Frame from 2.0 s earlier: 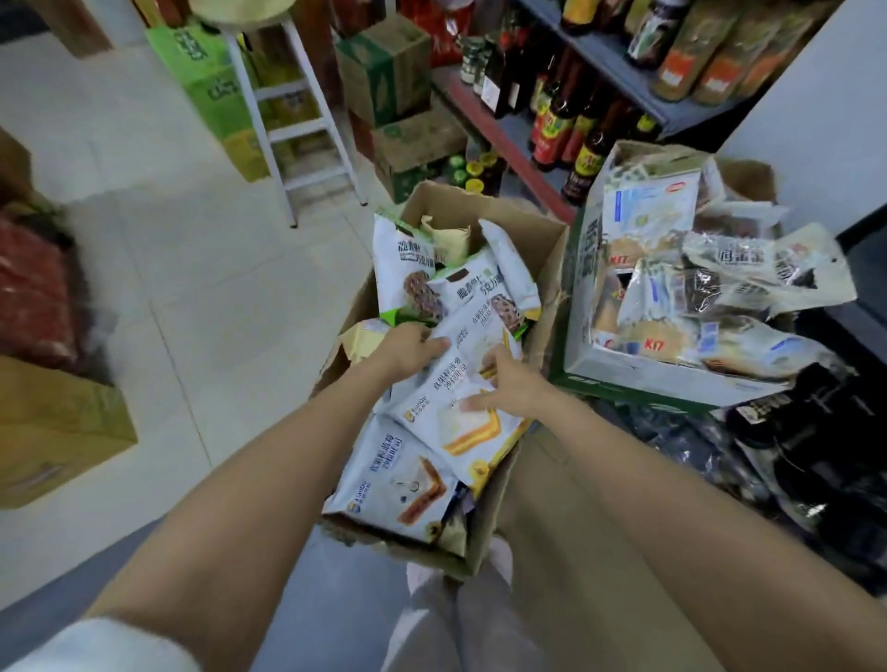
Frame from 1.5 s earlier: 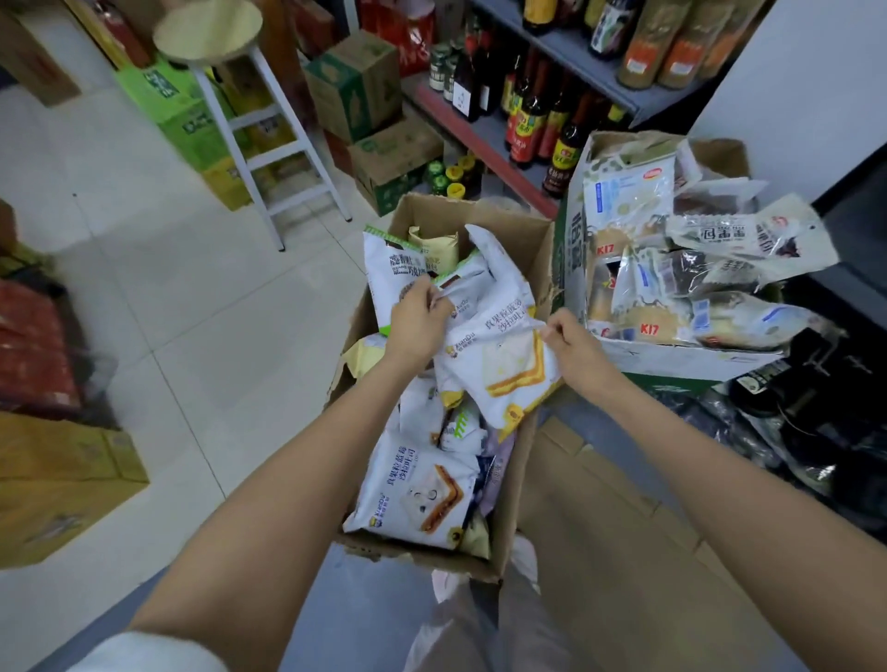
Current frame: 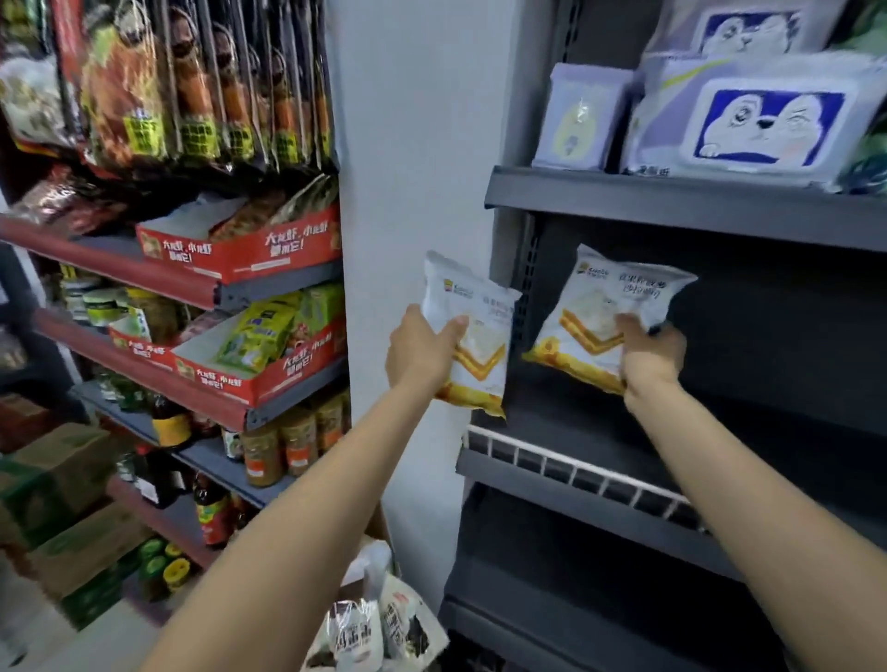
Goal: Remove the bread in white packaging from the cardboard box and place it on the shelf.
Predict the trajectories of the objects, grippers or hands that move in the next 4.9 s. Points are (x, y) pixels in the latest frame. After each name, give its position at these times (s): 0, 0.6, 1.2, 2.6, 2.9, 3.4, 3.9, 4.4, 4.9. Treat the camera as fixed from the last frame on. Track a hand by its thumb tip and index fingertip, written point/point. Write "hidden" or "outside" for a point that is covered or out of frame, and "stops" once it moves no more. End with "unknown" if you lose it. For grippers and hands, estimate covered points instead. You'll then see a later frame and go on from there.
white and yellow toast packet: (468, 337) (521, 320) (555, 323) hidden hidden hidden hidden (528, 324) (528, 324)
white and yellow toast packet: (603, 321) (570, 315) hidden hidden hidden hidden hidden hidden hidden
white blueberry toast packet: outside outside outside outside outside outside outside (386, 453) (595, 357)
white and green chocolate bread packet: outside outside outside outside outside outside outside (497, 529) (683, 364)
left hand: (461, 311)/(433, 316) (504, 299)/(491, 296) (536, 301)/(540, 260) outside outside outside outside (367, 416)/(381, 419) (531, 258)/(535, 274)
right hand: (617, 315)/(626, 318) (564, 322)/(575, 325) (553, 332)/(577, 320) outside outside outside outside (465, 494)/(517, 403) (673, 332)/(735, 343)

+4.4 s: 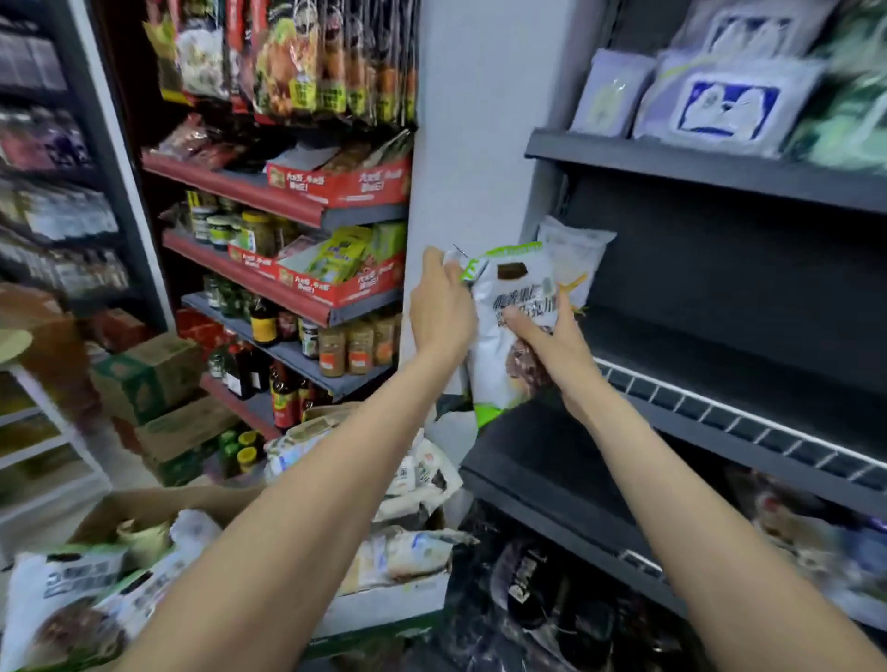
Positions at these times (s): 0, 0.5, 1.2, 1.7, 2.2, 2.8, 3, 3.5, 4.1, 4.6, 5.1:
white blueberry toast packet: (459, 266) (580, 268) (582, 266) (638, 281) (721, 308) (719, 305) (727, 307) stops
white and green chocolate bread packet: (510, 333) (662, 284) (642, 277) (649, 274) (657, 270) (669, 265) stops
white and green chocolate bread packet: (146, 593) (146, 593) (146, 593) (146, 593) (146, 593) (146, 593) (146, 593) (146, 593) (146, 593) (138, 567) (255, 412)
white and yellow toast packet: (194, 532) (194, 532) (194, 532) (194, 532) (194, 532) (194, 532) (194, 532) (194, 532) (194, 532) (160, 552) (292, 401)
left hand: (445, 262)/(450, 270) (555, 196)/(558, 209) (567, 211)/(569, 224) (611, 227)/(620, 232) (656, 302)/(682, 252) (657, 287)/(667, 260) (621, 283)/(613, 275) (305, 425)/(301, 431) (118, 591)/(115, 583) (133, 544)/(112, 549) (261, 370)/(253, 384)
right hand: (495, 306)/(531, 280) (656, 261)/(708, 279) (633, 278)/(684, 269) (651, 257)/(665, 245) (734, 288)/(756, 276) (699, 295)/(713, 256) (661, 276)/(648, 269) (337, 419)/(332, 423) (176, 568)/(229, 522) (170, 527)/(181, 551) (261, 391)/(333, 351)

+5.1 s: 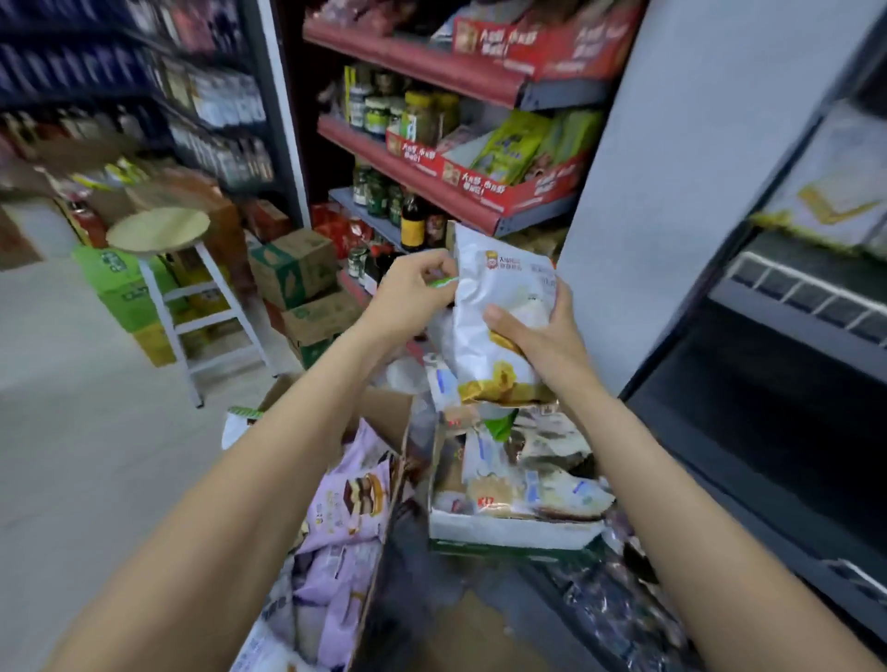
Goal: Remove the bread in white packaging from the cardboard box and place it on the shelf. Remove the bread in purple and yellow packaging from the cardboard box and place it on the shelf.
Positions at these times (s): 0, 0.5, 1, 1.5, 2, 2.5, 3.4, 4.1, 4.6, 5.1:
white and green chocolate bread packet: (446, 326) outside outside outside outside stops
white and yellow toast packet: (502, 321) outside outside outside outside (841, 183) (834, 191) stops
white and green chocolate bread packet: (241, 425) (241, 425) (241, 425) (241, 425) (241, 425) (241, 425) (241, 425) (263, 446) (259, 444) (272, 377)
purple mousse bread packet: (346, 506) (346, 506) (346, 506) (346, 506) (346, 506) (346, 506) (346, 506) (348, 508) (343, 514) (367, 400)
left hand: (467, 279)/(453, 294) outside outside outside outside/(884, 121) (800, 188)/(793, 172) (464, 306)/(451, 304) (280, 471)/(228, 458) (264, 466)/(229, 442) (290, 394)/(245, 378)
right hand: (477, 305)/(541, 266) outside outside outside outside outside (524, 306)/(504, 309) (331, 511)/(325, 465) (345, 513)/(343, 484) (352, 382)/(385, 377)

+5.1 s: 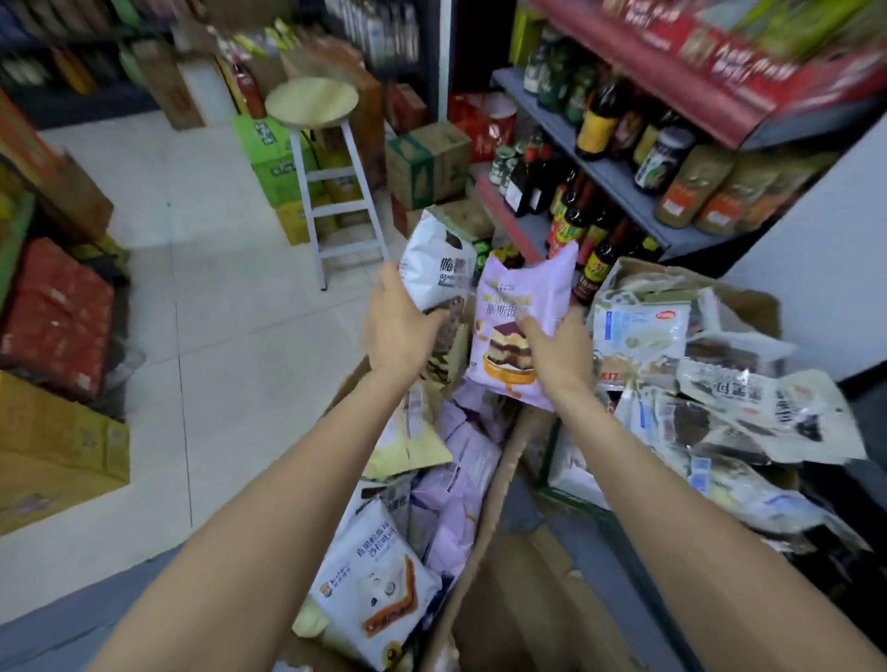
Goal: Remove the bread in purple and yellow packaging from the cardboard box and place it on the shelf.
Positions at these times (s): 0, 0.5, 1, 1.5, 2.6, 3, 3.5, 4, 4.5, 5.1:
white and green chocolate bread packet: (437, 284) outside hidden outside outside stops
purple mousse bread packet: (517, 330) outside hidden hidden hidden hidden hidden hidden hidden hidden
purple mousse bread packet: (478, 402) (478, 402) (478, 402) (478, 402) (478, 402) (478, 402) (478, 402) (478, 402) (493, 389) (499, 341)
yellow mousse bread packet: (406, 436) (406, 436) (406, 436) (406, 436) (406, 436) (406, 436) (406, 436) (406, 436) (413, 430) (454, 364)
left hand: (454, 308)/(409, 279) outside unknown
right hand: (521, 308)/(553, 311) outside unknown

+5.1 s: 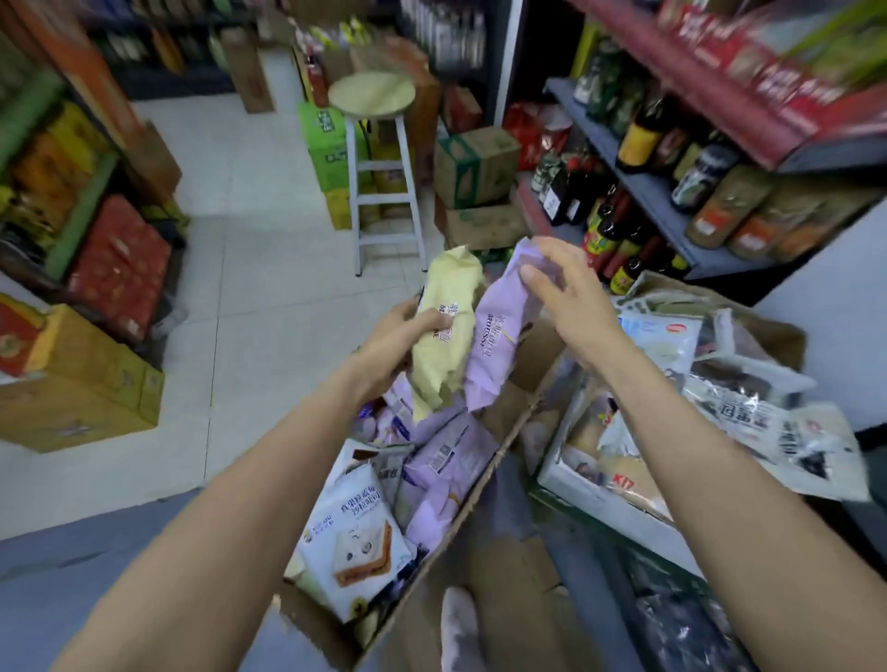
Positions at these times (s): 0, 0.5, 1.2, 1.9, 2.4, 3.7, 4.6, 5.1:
purple mousse bread packet: (499, 326) outside hidden hidden hidden hidden hidden hidden
yellow mousse bread packet: (443, 330) outside hidden hidden hidden hidden hidden hidden
left hand: (459, 323)/(453, 316) outside unknown
right hand: (519, 270)/(516, 251) outside unknown

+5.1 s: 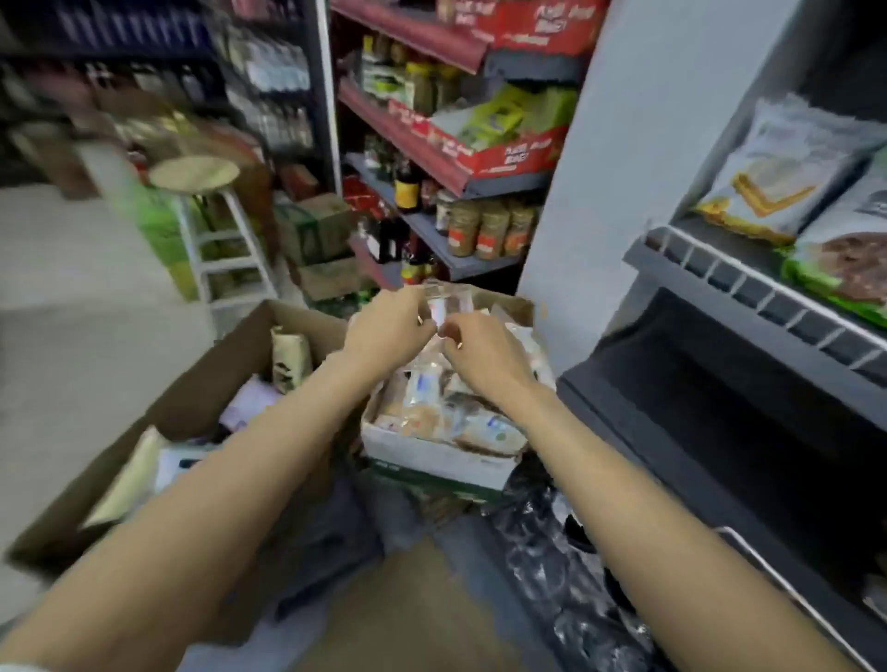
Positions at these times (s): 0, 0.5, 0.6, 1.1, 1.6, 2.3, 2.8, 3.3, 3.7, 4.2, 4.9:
purple mousse bread packet: hidden (280, 453) (280, 453) (276, 440) (272, 432) (307, 328) (857, 378) outside outside outside hidden
purple mousse bread packet: (251, 403) (251, 403) (251, 403) (242, 392) (229, 383) (283, 272) (688, 287) outside outside outside outside
left hand: (433, 315)/(427, 320) (219, 413)/(216, 409) (227, 422)/(223, 416) (261, 438)/(239, 396) (219, 400)/(214, 393) (267, 277)/(275, 267) (700, 192)/(647, 193) outside outside outside outside
right hand: (449, 337)/(439, 336) (276, 412)/(280, 400) (279, 416)/(289, 397) (274, 398)/(273, 402) (274, 401)/(285, 403) (325, 307)/(348, 289) outside outside outside outside outside

